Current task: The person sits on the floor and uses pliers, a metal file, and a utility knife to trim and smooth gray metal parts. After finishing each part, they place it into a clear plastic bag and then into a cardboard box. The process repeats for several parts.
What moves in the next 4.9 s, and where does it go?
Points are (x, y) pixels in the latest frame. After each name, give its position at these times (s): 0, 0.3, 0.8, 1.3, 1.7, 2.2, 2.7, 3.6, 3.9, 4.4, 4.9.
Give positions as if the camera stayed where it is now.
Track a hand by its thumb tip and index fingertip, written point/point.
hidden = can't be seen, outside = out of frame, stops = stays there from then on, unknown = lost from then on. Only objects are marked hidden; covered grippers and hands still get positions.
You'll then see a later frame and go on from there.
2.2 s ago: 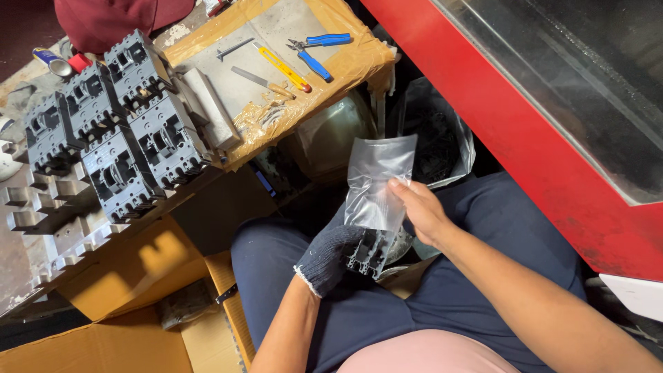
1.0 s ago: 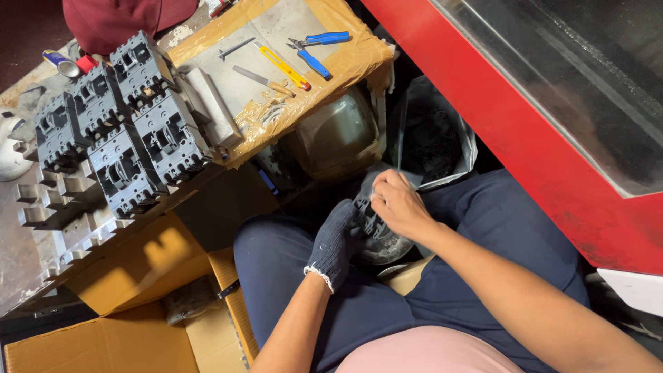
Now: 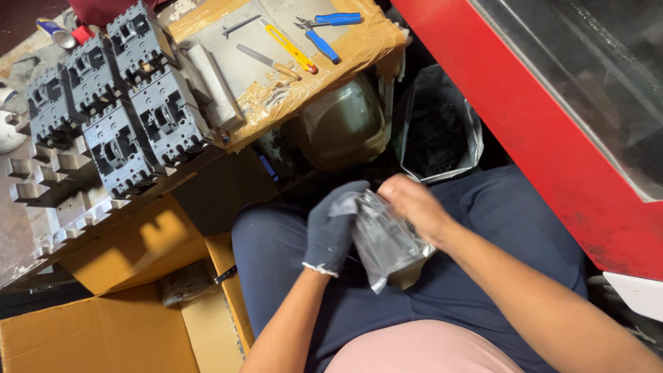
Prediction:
gray molded breaker housing: (383, 238) (363, 238) (383, 189) (177, 301) (206, 293) (198, 307) stops
clear plastic bag: (383, 238) (360, 235) (385, 184) (172, 296) (206, 288) (200, 305) stops
clear plastic bag: hidden hidden hidden hidden hidden hidden hidden (400, 125) (400, 142) (388, 171) (402, 192)
left hand: (354, 202)/(361, 187) (330, 201)/(338, 186) (378, 226)/(357, 182) (155, 311)/(152, 296) (229, 313)/(217, 311) (215, 258)/(193, 241) (427, 224)/(432, 224) (365, 173)/(367, 177) (359, 143)/(381, 155) (378, 180)/(382, 177) (347, 193)/(345, 175)
right hand: (379, 188)/(374, 195) (375, 213)/(342, 235) (401, 201)/(374, 201) (379, 215)/(367, 198) (388, 202)/(381, 191) (397, 154)/(394, 146) (358, 124)/(369, 106) (382, 92)/(390, 101) (410, 140)/(416, 155) (406, 179)/(399, 179) (408, 170)/(407, 188)

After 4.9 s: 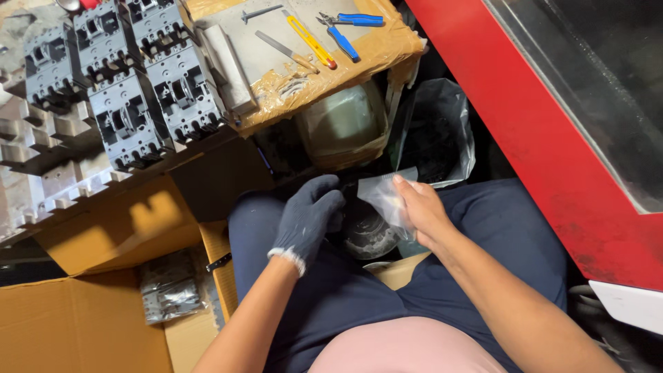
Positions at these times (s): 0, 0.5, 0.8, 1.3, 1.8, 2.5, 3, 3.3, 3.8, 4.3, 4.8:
gray molded breaker housing: (126, 121) (126, 121) (122, 105) (370, 245) (376, 261) (364, 235) (360, 212) (354, 217) (347, 208) (346, 211) (344, 205)
clear plastic bag: (390, 199) (388, 195) (395, 192) (384, 192) (400, 182) (407, 170) (392, 172) (378, 186) (387, 176) (378, 176) (369, 172)
left hand: (340, 193)/(339, 177) (98, 119)/(58, 116) (140, 105)/(98, 89) (339, 228)/(373, 230) (359, 270)/(376, 241) (327, 226)/(349, 221) (333, 215)/(337, 193) (325, 219)/(336, 183) (313, 209)/(325, 187) (321, 211)/(326, 183) (342, 218)/(334, 188)
right hand: (398, 178)/(395, 196) (397, 174)/(389, 188) (405, 166)/(392, 175) (400, 179)/(388, 185) (414, 168)/(399, 171) (423, 164)/(404, 172) (401, 180)/(382, 177) (388, 191)/(366, 195) (388, 187)/(370, 189) (376, 191)/(370, 209) (370, 213)/(378, 199)

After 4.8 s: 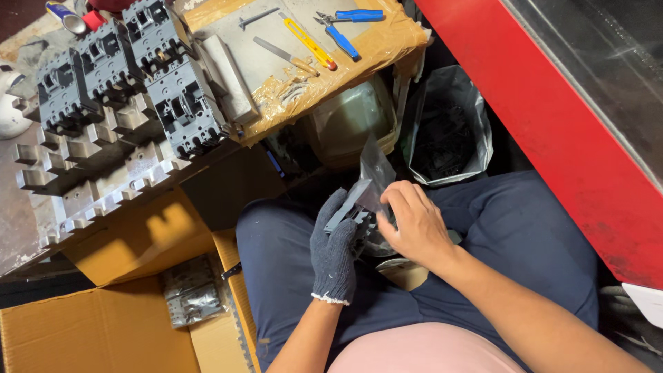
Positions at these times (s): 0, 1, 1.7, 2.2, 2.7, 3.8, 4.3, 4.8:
gray molded breaker housing: (352, 210) (376, 210) (387, 250) (365, 218) (207, 343) (194, 329) (194, 329) hidden
clear plastic bag: (375, 176) (380, 207) (392, 248) (366, 214) (212, 341) (196, 328) (196, 328) hidden
red sliding machine door with window: (585, 104) (585, 104) (585, 104) (585, 104) (585, 104) (585, 104) (661, 76) outside
left hand: (351, 223)/(342, 192) (385, 228)/(381, 202) (348, 218)/(353, 192) (339, 270)/(320, 234) (194, 343)/(202, 333) (268, 223)/(251, 198) (410, 230)/(412, 221) (411, 201)/(421, 181)
right hand: (380, 216)/(388, 201) (393, 202)/(398, 209) (402, 218)/(363, 240) (371, 270)/(368, 221) (379, 224)/(369, 206) unknown

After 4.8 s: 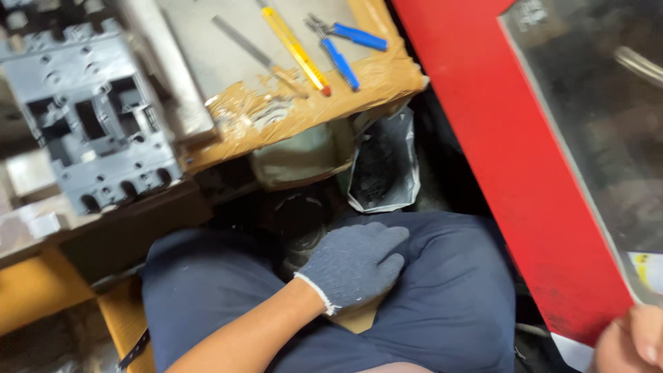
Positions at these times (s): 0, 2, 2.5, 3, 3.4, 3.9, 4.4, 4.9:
gray molded breaker housing: hidden hidden outside outside (410, 239) (465, 257) (320, 206) (312, 208)
blue-handled cutting pliers: (342, 45) (342, 45) (342, 45) (342, 45) (342, 45) (342, 45) (342, 45) (392, 178)
red sliding machine door with window: (580, 155) outside outside hidden hidden outside stops
left hand: (395, 259)/(400, 233) outside outside outside outside (563, 330)/(601, 241) (341, 209)/(313, 165) (291, 198)/(317, 171)
right hand: outside outside outside outside (414, 258)/(425, 252) (425, 275)/(433, 260) (361, 87)/(385, 43) (405, 175)/(387, 164)

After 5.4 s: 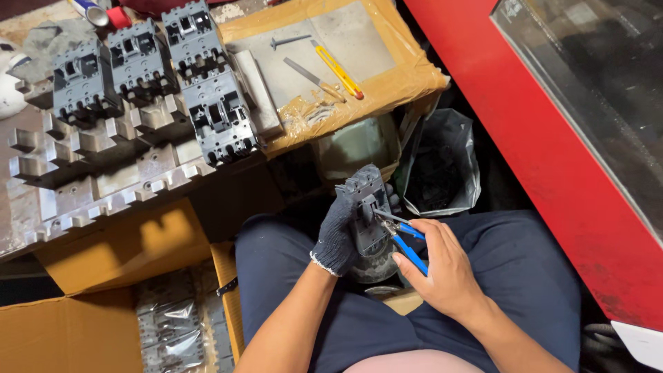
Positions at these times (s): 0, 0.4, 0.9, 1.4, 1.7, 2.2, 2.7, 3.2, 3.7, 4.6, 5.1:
gray molded breaker housing: (366, 209) (382, 211) (378, 220) (433, 231) (369, 206) (369, 202) (384, 212) (365, 191) (377, 187) (375, 184) (336, 111)
blue-handled cutting pliers: (404, 238) (414, 248) (440, 211) (465, 200) (409, 233) (413, 243) (417, 251) (436, 224) (433, 166) (355, 46) (355, 46)
metal file with wooden handle: (314, 80) (314, 80) (314, 80) (314, 80) (314, 80) (314, 80) (314, 80) (314, 80) (314, 80) (314, 77) (428, 185)
left hand: (350, 196)/(371, 176) (389, 230)/(384, 185) (364, 200)/(383, 186) (421, 260)/(412, 202) (368, 202)/(385, 184) (371, 207)/(381, 180) (397, 232)/(388, 179) (381, 204)/(363, 168) (387, 201)/(365, 165) (385, 196)/(364, 165) (344, 128)/(344, 108)
right hand: (397, 258)/(411, 223) (403, 258)/(414, 231) (428, 220)/(428, 206) (469, 197)/(458, 197) (404, 246)/(410, 223) (405, 259)/(415, 226) (407, 260)/(405, 237) (437, 217)/(426, 217) (419, 175)/(429, 153) (332, 94)/(328, 78) (432, 188)/(419, 191)

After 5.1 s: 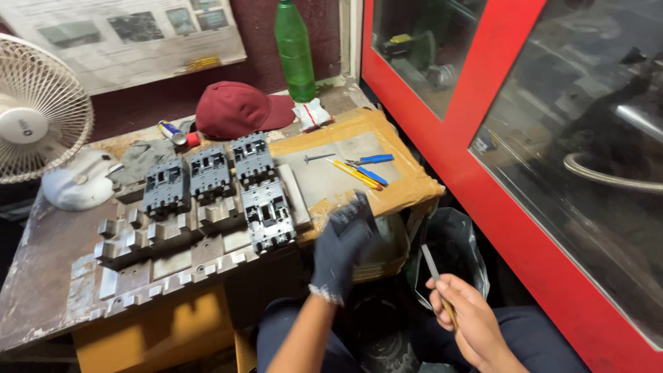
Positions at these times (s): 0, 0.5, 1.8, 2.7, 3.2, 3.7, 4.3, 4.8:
gray molded breaker housing: (354, 214) (340, 192) (399, 245) (345, 186) (346, 192) (341, 187) (344, 194) (380, 275)
metal file with wooden handle: (436, 280) (372, 242) (447, 258) (424, 236) (362, 233) (355, 220) (367, 250) (420, 270)
left hand: (361, 228)/(360, 212) (353, 204)/(352, 185) (412, 258)/(406, 240) (353, 195)/(347, 173) (354, 202)/(350, 180) (350, 199)/(346, 178) (355, 206)/(346, 177) (384, 288)/(375, 266)
right hand: (440, 283)/(429, 286) (377, 247)/(373, 260) (447, 259)/(437, 263) (430, 248)/(420, 258) (369, 239)/(367, 252) (354, 222)/(354, 234) (372, 254)/(374, 267) (420, 280)/(417, 285)

